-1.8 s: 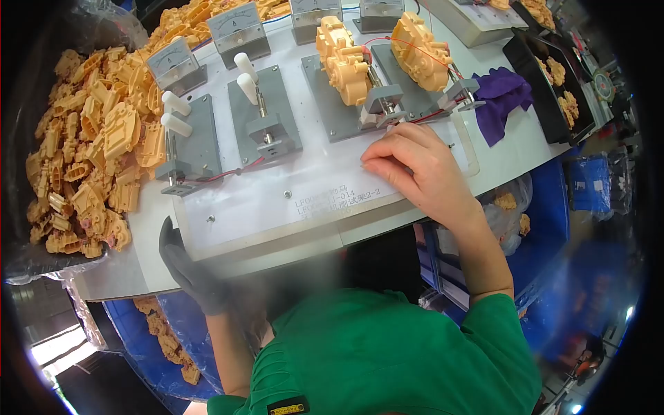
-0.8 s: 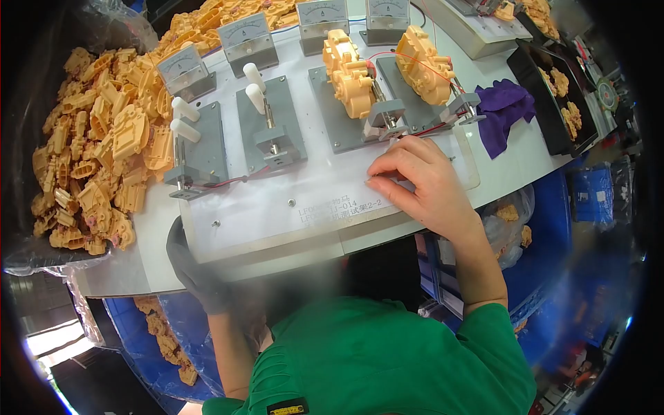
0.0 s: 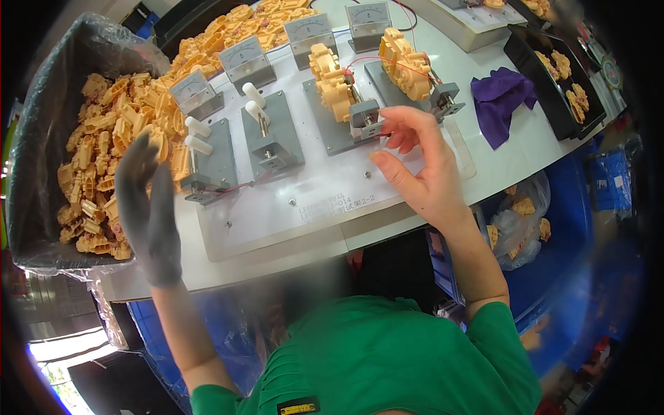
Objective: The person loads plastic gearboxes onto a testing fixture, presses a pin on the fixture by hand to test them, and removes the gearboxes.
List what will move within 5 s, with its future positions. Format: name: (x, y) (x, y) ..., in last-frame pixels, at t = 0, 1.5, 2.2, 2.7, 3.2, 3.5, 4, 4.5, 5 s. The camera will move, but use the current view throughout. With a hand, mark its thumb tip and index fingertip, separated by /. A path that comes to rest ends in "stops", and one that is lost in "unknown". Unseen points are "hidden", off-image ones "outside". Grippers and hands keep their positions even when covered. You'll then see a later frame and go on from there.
left hand: (166, 168)/(150, 137) (165, 249)/(148, 235) (191, 239)/(200, 218) (188, 241)/(199, 218) (188, 242)/(199, 219) (189, 240)/(199, 219) (188, 240)/(200, 218) (200, 218)/(194, 197) (196, 223)/(188, 206)
right hand: (374, 163)/(383, 123) (448, 151)/(450, 146) (446, 154)/(445, 146) (442, 157)/(441, 145) (440, 161)/(444, 149) (440, 162)/(444, 150) (441, 162)/(444, 148) stops

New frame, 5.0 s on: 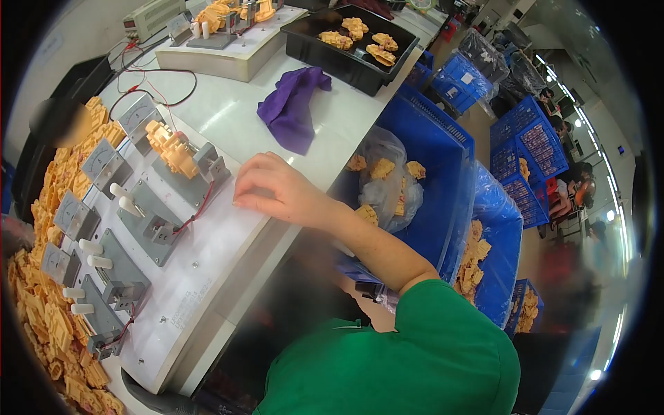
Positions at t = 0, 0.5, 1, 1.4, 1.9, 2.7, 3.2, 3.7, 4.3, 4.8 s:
yellow plastic gearbox: (172, 148) (172, 148) (180, 154) (89, 191) hidden hidden hidden hidden hidden hidden
yellow plastic gearbox: (59, 326) (59, 326) (59, 326) (59, 326) (59, 326) (53, 338) (71, 352) (57, 355) (77, 310) (77, 309)
left hand: (124, 370)/(111, 360) (86, 385)/(68, 367) (167, 171)/(181, 127) (76, 243)/(59, 208) outside (67, 347)/(48, 345) (83, 358)/(64, 355) unknown
right hand: (242, 207)/(242, 200) (245, 210)/(243, 200) (210, 188)/(211, 167) (236, 166)/(229, 154) (233, 155)/(224, 138) (137, 375)/(109, 356) (126, 366)/(100, 346) (129, 377)/(111, 363) (130, 377)/(111, 365) (126, 366)/(102, 343)

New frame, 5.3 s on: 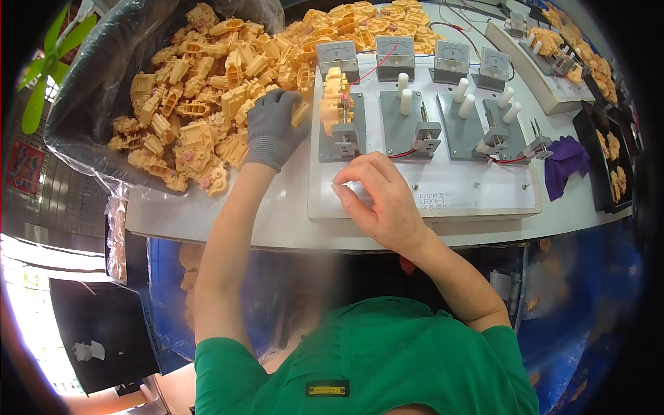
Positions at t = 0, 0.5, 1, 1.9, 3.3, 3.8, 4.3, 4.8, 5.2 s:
yellow plastic gearbox: (290, 108) (267, 101) (265, 42) (287, 62) (407, 96) stops
yellow plastic gearbox: hidden hidden hidden hidden hidden (277, 106) (277, 106) (275, 114) (278, 120)
left hand: (304, 121)/(296, 96) (272, 106)/(265, 80) (244, 57)/(265, 55) (301, 81)/(299, 28) (382, 81)/(423, 62) (292, 149)/(290, 114) (289, 142)/(292, 134) (293, 151)/(297, 131) (279, 151)/(267, 119)
right hand: (343, 191)/(344, 183) (422, 170)/(434, 149) (428, 154)/(443, 125) (433, 159)/(440, 133) (439, 161)/(450, 140) stops

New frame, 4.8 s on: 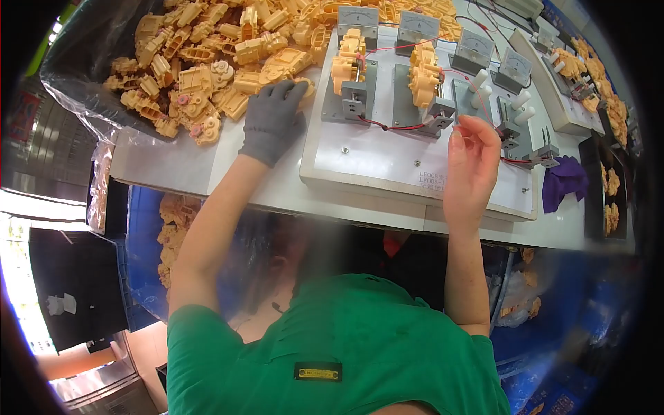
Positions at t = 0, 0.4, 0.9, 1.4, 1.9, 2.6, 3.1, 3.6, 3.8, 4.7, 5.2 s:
yellow plastic gearbox: (282, 68) (285, 75) (249, 71) (363, 2) (482, 50) (487, 95) stops
yellow plastic gearbox: (305, 91) (305, 91) (305, 91) (305, 91) hidden hidden (297, 107) (273, 124) (253, 101) (528, 58) (543, 115)
left hand: (295, 108)/(303, 87) (280, 104)/(274, 70) (215, 109)/(237, 77) outside (503, 64)/(495, 27) (358, 15)/outside (294, 117)/(286, 96) (275, 142)/(266, 114) (250, 114)/(259, 92) (536, 40)/(528, 49) (561, 118)/(541, 86)
right hand: (451, 139)/(463, 120) (452, 139)/(464, 120) (525, 158)/(535, 142) (506, 159)/(514, 146) (504, 171)/(516, 160) (515, 166)/(536, 151) (510, 166)/(526, 148) (538, 173)/(547, 158) (552, 169)/(560, 157) (550, 177)/(552, 178) (548, 175)/(551, 176)

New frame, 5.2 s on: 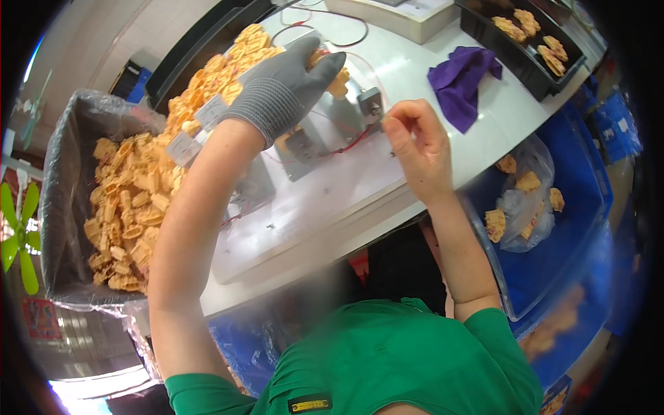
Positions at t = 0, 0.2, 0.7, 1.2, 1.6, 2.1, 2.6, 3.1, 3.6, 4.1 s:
yellow plastic gearbox: (332, 75) (343, 92) (336, 83) stops
left hand: (338, 61)/(314, 50) (353, 74)/(335, 59) (168, 230)/(150, 203) (207, 267)/(201, 255) (208, 264)/(210, 249) stops
right hand: (379, 126)/(388, 121) (381, 127)/(390, 117) (400, 114)/(412, 88) (443, 104)/(438, 90) (397, 145)/(393, 141) (400, 148)/(396, 145) (393, 152)/(396, 147) (393, 152)/(394, 147) (394, 151)/(394, 145) (390, 157)/(393, 150)

